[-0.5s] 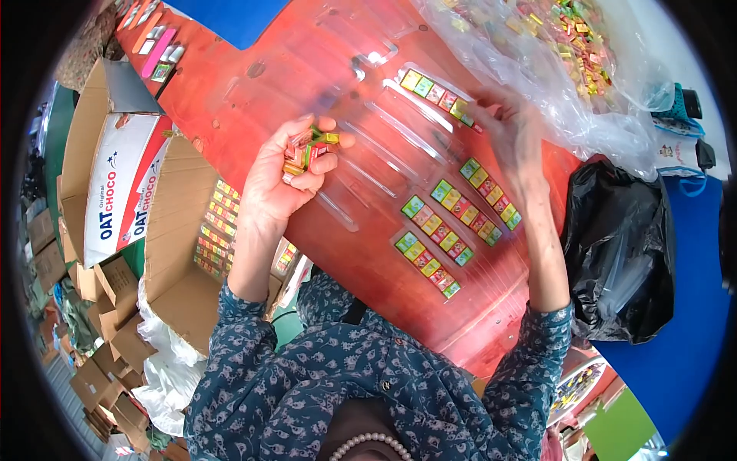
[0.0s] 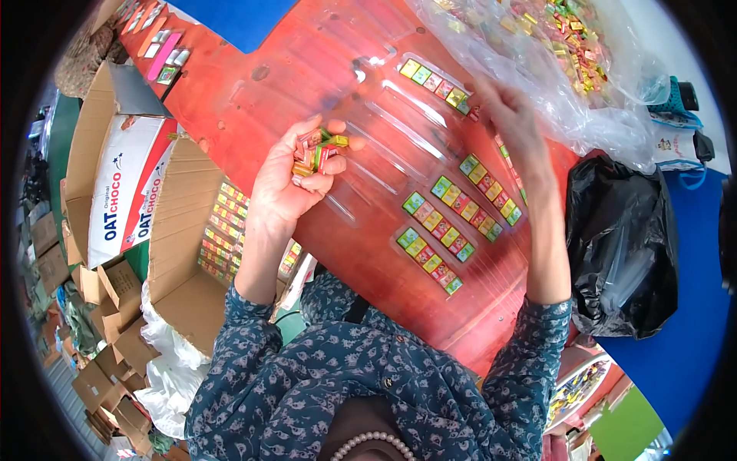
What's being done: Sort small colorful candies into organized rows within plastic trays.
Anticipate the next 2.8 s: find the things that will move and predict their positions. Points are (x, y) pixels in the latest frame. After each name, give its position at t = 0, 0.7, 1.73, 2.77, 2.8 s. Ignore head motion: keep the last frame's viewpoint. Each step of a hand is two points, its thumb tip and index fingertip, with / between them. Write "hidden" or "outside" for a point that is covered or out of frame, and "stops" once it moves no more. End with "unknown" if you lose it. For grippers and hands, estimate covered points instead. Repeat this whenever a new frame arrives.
handful of colorful wrapped candies: (318, 151) (305, 160) (347, 96) (416, 46) (417, 47)
left hand: (310, 115)/(336, 125) (296, 127)/(320, 134) (359, 65)/(372, 71) (420, 63)/(416, 58) (421, 63)/(417, 57)
right hand: (472, 93)/(466, 90) (401, 147)/(399, 136) (483, 125)/(486, 114) (476, 121)/(480, 116) (474, 120)/(479, 113)

